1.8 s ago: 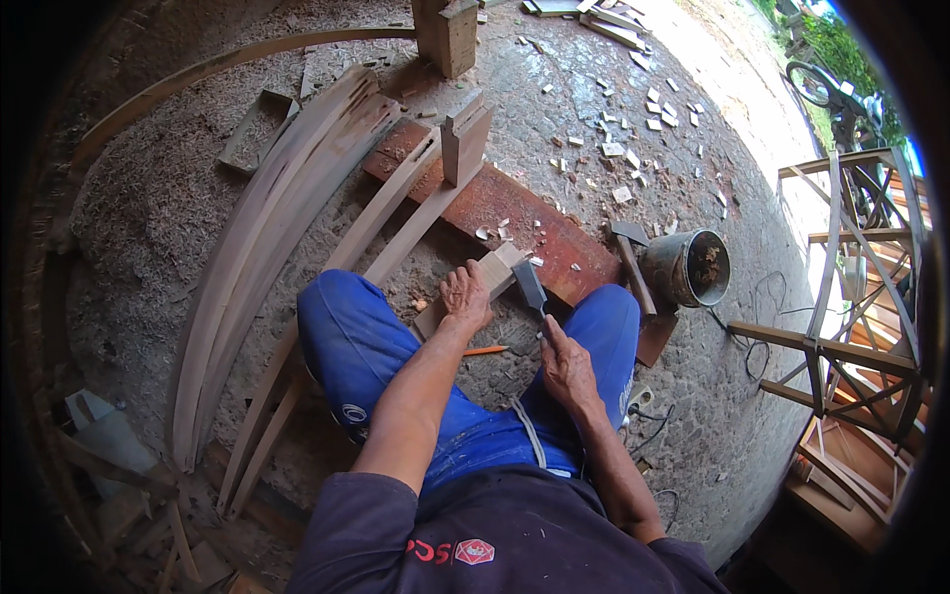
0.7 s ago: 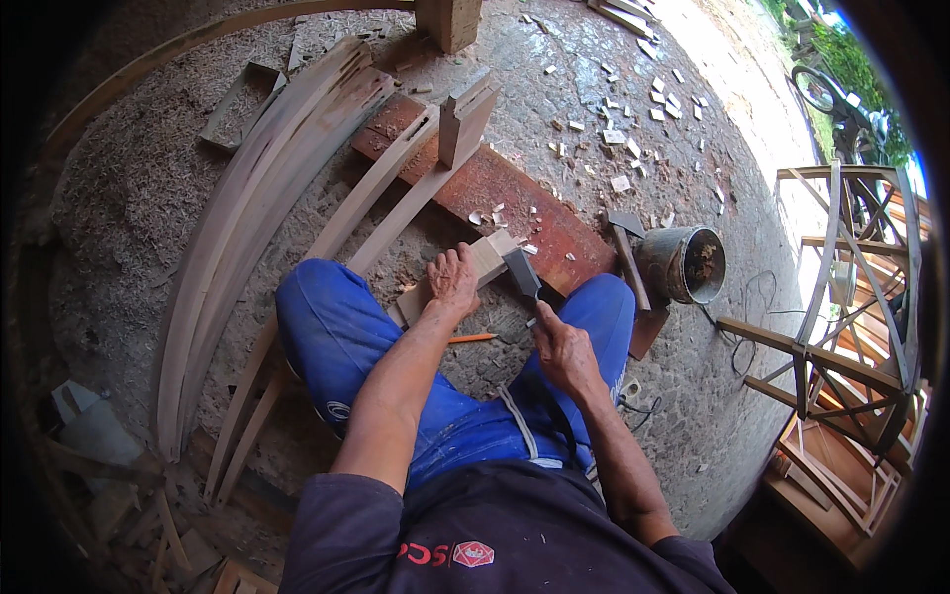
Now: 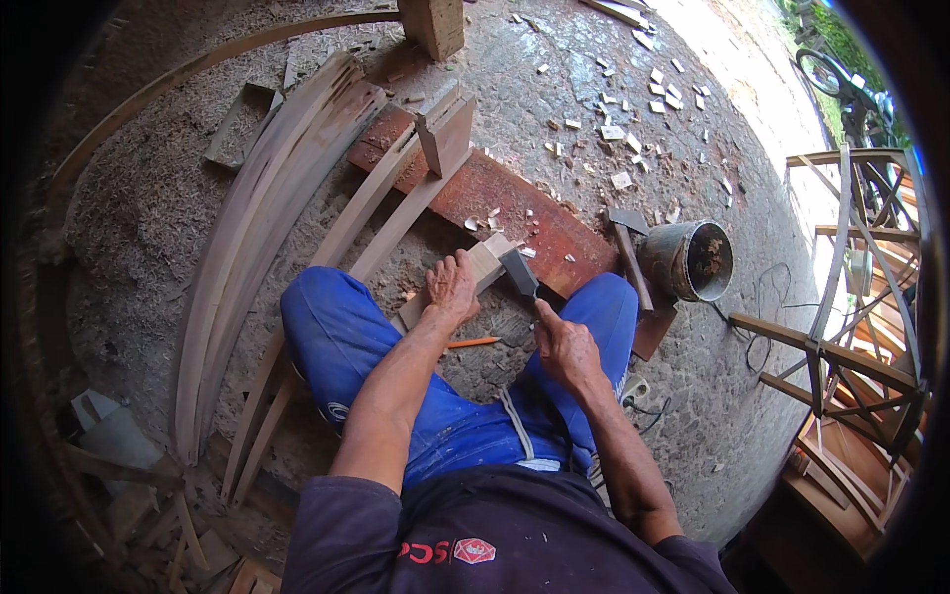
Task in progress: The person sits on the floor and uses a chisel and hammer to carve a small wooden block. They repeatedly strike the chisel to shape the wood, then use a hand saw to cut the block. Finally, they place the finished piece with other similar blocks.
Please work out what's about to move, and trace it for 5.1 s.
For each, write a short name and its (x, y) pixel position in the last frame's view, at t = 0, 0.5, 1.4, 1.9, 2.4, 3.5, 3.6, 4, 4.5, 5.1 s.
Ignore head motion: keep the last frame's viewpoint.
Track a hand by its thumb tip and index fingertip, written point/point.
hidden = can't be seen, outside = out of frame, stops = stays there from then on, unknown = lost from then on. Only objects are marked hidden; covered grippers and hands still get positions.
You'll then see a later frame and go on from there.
wide chisel with blue handle: (531, 293) (533, 291) (528, 291) (523, 287) (527, 290) (522, 280) (520, 278) (519, 274) (558, 261) (557, 278)
right hand: (539, 330)/(539, 304) (543, 325)/(543, 302) (534, 320)/(532, 299) (530, 311)/(526, 293) (537, 321)/(535, 294) (529, 301)/(526, 281) (527, 301)/(522, 280) (523, 293)/(521, 274) (559, 286)/(567, 259) (541, 307)/(556, 284)

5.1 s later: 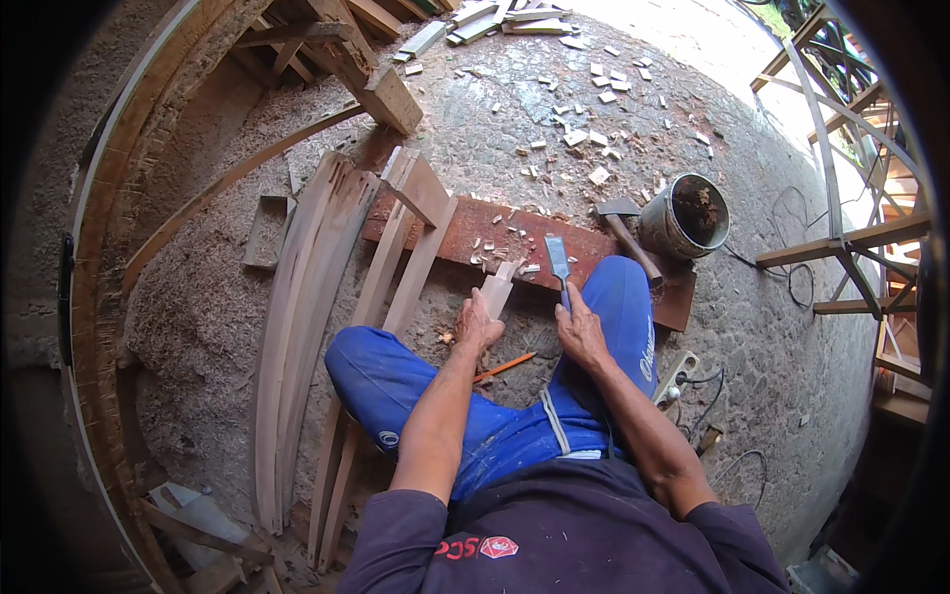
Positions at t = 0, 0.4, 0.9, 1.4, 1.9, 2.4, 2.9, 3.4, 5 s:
wide chisel with blue handle: (563, 281) (546, 305) (536, 305) (517, 283) (534, 298) (529, 287) (523, 281) (521, 280) (555, 269)
right hand: (556, 311)/(565, 287) (553, 338)/(555, 311) (546, 329)/(544, 309) (526, 298)/(522, 286) (545, 319)/(542, 300) (540, 304)/(538, 288) (531, 296)/(530, 280) (529, 295)/(525, 279) (558, 286)/(565, 264)

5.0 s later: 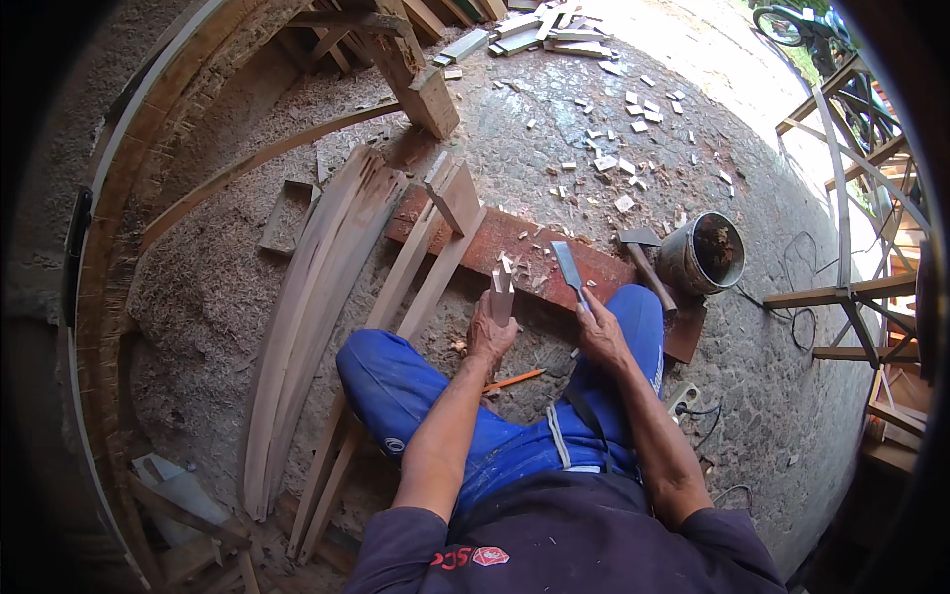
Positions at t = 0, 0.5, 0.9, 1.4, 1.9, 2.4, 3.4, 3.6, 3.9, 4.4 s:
small wooden block with tenons: (500, 297) (483, 297) (508, 296) (531, 309) (501, 309) stops
wide chisel with blue handle: (574, 285) (582, 271) (587, 274) (593, 275) (565, 313) (559, 316) (553, 315) (552, 317) (557, 312) (554, 301)
left hand: (511, 318)/(493, 294) (461, 287)/(470, 286) (476, 304)/(505, 298) (537, 332)/(528, 275) (511, 333)/(479, 294) (510, 330)/(484, 289) (514, 332)/(486, 291) (514, 333)/(487, 292) (513, 333)/(488, 292) (506, 329)/(484, 289)
right hand: (576, 302)/(584, 281) (584, 291)/(583, 279) (587, 287)/(586, 276) (584, 297)/(588, 286) (571, 343)/(576, 314) (565, 344)/(567, 319) (560, 342)/(560, 320) (558, 345)/(560, 322) (569, 336)/(566, 317) (563, 317)/(558, 303)

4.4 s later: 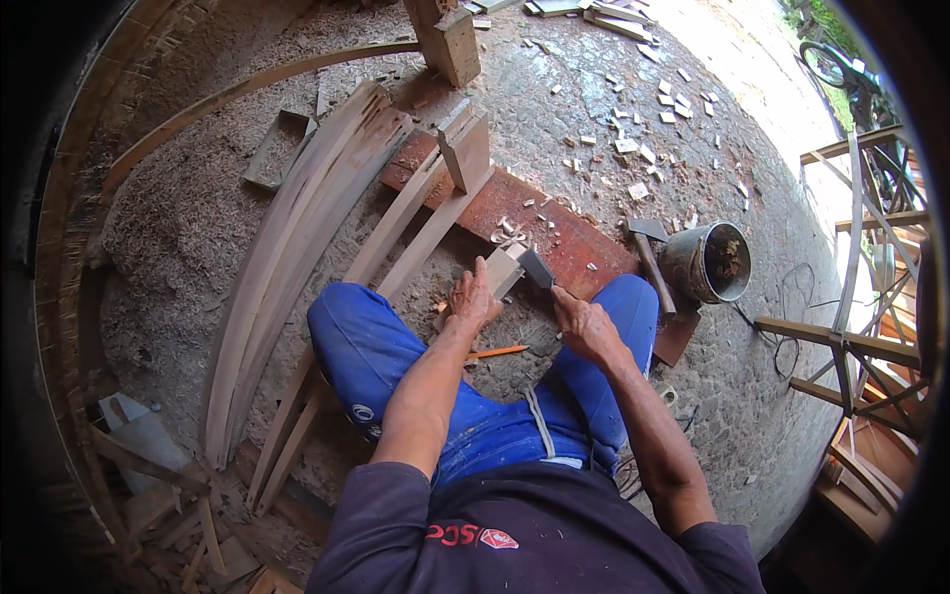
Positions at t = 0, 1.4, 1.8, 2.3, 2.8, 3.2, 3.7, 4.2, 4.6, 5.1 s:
wide chisel with blue handle: (551, 285) (543, 273) (569, 260) (571, 284) (560, 300) stops
right hand: (557, 304)/(554, 287) (553, 291)/(548, 274) (573, 280)/(574, 260) (571, 310)/(580, 281) (563, 328)/(568, 302) (556, 335)/(560, 310) stops

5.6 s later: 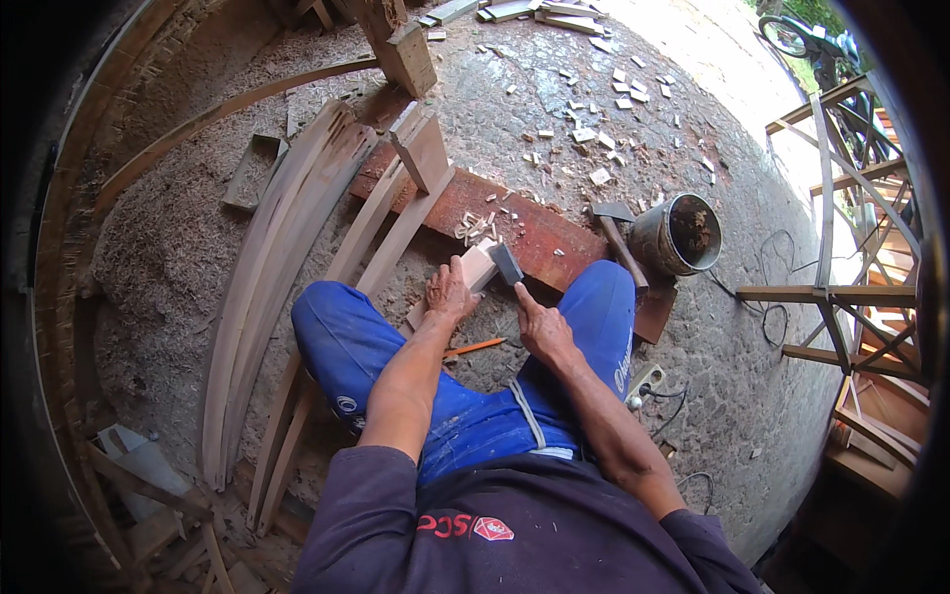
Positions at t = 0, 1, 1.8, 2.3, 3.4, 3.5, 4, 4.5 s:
small wooden block with tenons: (463, 279) (464, 284) (463, 281) (464, 283) (482, 312) (485, 307) (403, 244) (358, 246)
wide chisel with blue handle: (517, 282) (519, 278) (515, 271) (518, 275) (529, 229) (530, 231) (533, 225) (515, 218)
left hand: (475, 297)/(455, 260) (476, 302)/(455, 259) (475, 300)/(455, 258) (478, 302)/(457, 258) (494, 302)/(498, 282) (494, 296)/(501, 273) (337, 239)/(358, 209) (395, 291)/(351, 235)
right hand: (521, 310)/(521, 288) (527, 302)/(524, 279) (519, 289)/(515, 269) (526, 296)/(522, 275) (494, 243)/(479, 247) (495, 236)/(481, 235) (530, 222)/(492, 224) (456, 213)/(444, 228)

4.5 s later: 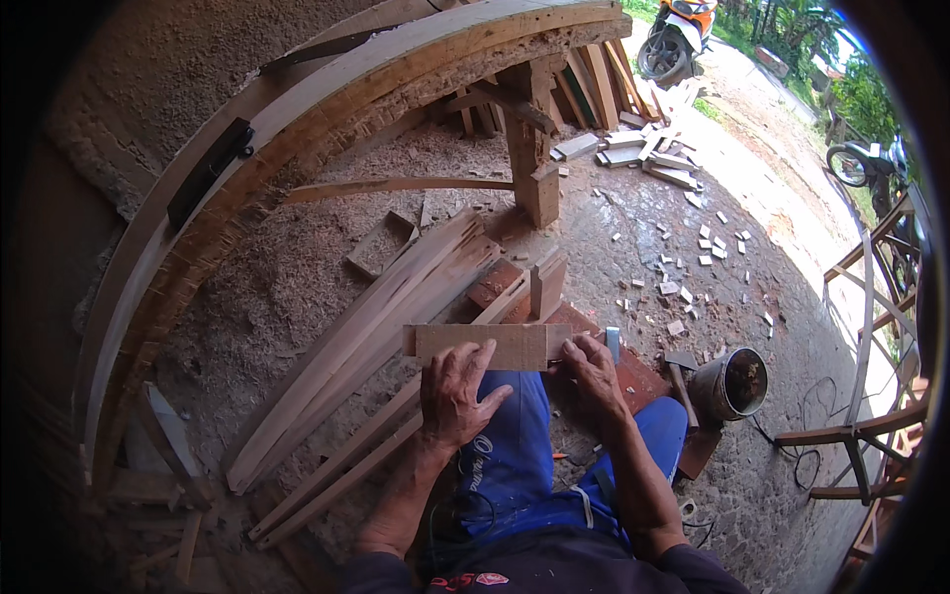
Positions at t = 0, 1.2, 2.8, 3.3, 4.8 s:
small wooden block with tenons: (485, 346) (391, 470) (350, 592) (342, 585) (338, 583)
orange pencil: (560, 456) (560, 456) hidden (246, 525) hidden
left hand: (504, 389)/(484, 336) (394, 446)/(391, 440) (326, 578)/(329, 580) (331, 571)/(325, 589) (334, 570)/(327, 587)
right hand: (568, 342)/(553, 350) (614, 392)/(615, 391) (549, 444)/(549, 439) (275, 488)/(274, 489) (278, 517)/(280, 512)

